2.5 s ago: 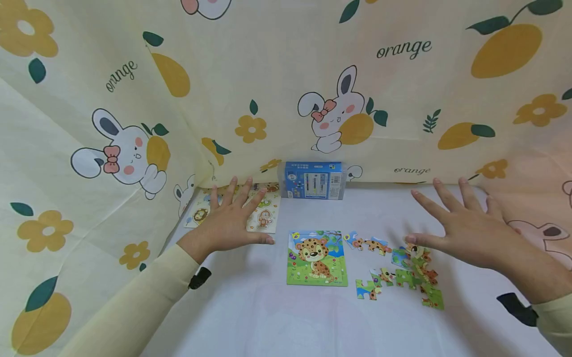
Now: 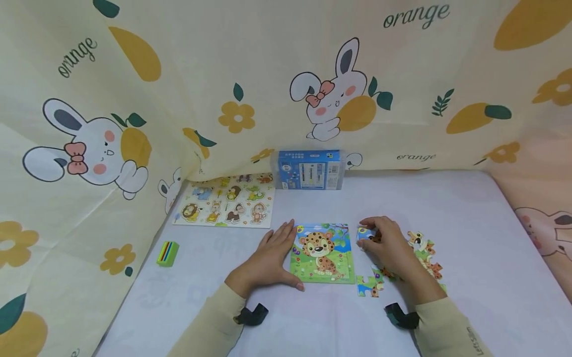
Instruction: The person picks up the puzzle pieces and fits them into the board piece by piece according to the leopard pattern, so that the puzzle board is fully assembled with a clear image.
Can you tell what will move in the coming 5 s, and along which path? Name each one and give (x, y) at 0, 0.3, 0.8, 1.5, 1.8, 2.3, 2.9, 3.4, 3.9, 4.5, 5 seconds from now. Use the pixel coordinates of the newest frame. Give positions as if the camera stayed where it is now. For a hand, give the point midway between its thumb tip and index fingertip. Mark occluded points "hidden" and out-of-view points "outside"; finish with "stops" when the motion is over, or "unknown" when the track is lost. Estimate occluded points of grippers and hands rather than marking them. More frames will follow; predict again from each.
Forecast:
puzzle piece with sun and sky: (365, 234) (357, 234) (323, 235) (302, 233) stops
puzzle piece with leopard forehead: (379, 240) (379, 240) (379, 240) (379, 240) (379, 240) (379, 240) (379, 240) (379, 240) (378, 238) (371, 235) (348, 243)
right hand: (364, 231) (356, 232) (333, 241) (312, 253) (308, 251) (337, 235) (404, 213) (398, 226) (390, 238) (385, 231) (363, 236)

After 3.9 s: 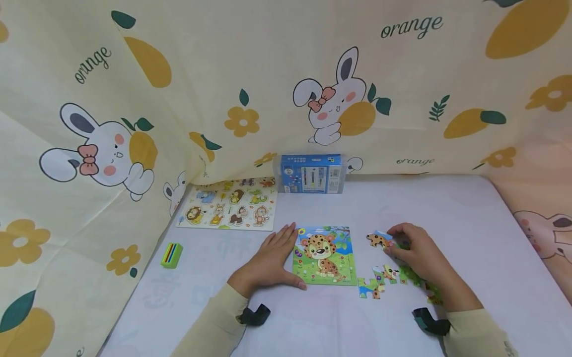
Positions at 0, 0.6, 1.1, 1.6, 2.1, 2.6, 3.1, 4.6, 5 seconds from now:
puzzle piece with leopard forehead: (379, 240) (372, 237) (349, 244) (328, 242) (319, 237) (315, 237) (318, 234) stops
right hand: (390, 240) (385, 233) (364, 238) (343, 234) (333, 231) (326, 247) (322, 250) (439, 215) (423, 231)

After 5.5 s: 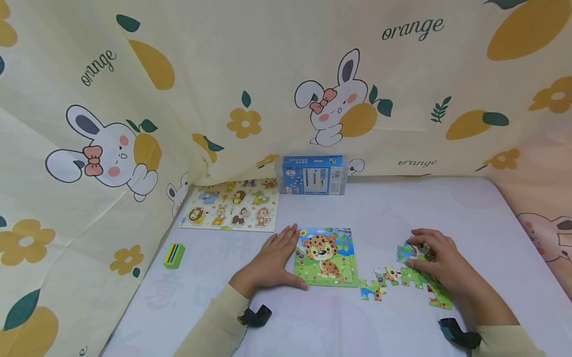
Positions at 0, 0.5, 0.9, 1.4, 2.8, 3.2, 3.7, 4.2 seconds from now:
blue puzzle piece with tree: (406, 253) (410, 249) (400, 242) (368, 249) (344, 239) (342, 234) stops
right hand: (410, 251) (412, 240) (407, 239) (373, 242) (348, 231) (342, 250) (340, 257) (337, 258)

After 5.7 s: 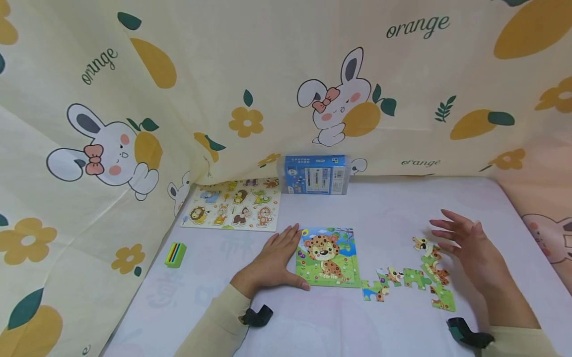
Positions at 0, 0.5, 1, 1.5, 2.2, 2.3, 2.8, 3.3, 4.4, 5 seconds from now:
puzzle piece with leopard face: (422, 245) (422, 245) (421, 244) (409, 245) (366, 253) (361, 254) (332, 253) (323, 253) stops
right hand: (456, 215) (427, 238) (426, 241) (413, 240) (370, 246) (364, 247) (339, 249) (332, 246) (326, 270) (325, 266)

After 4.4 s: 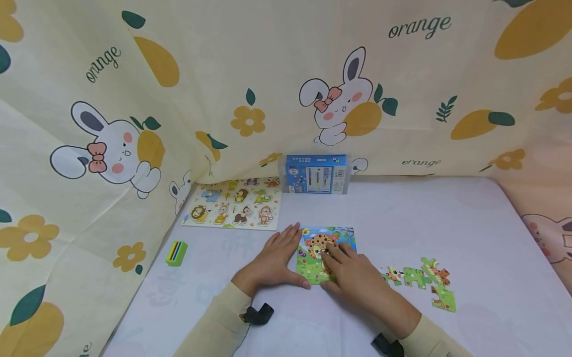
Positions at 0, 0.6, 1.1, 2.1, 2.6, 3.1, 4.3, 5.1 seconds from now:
green puzzle piece with butterfly: (393, 275) (393, 275) (393, 275) (393, 275) (390, 274) (392, 276) (320, 261) (310, 255)
right hand: (327, 269) (326, 265) (355, 246) (396, 265) (399, 273) (394, 276) (334, 261) (323, 254)

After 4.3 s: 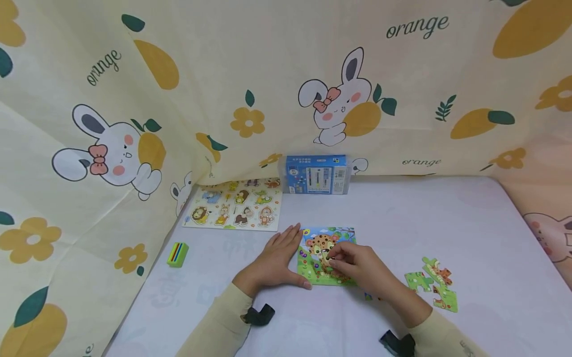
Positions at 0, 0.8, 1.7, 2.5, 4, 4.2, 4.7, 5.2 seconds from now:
green puzzle piece with butterfly: (320, 262) (311, 255) stops
green and blue puzzle piece with spots: (371, 297) (371, 297) (371, 297) (371, 297) (372, 293) (373, 292) (375, 279) (364, 264)
right hand: (335, 261) (323, 254) (319, 268) (345, 243) (373, 291) (374, 289) (378, 268) (373, 259)

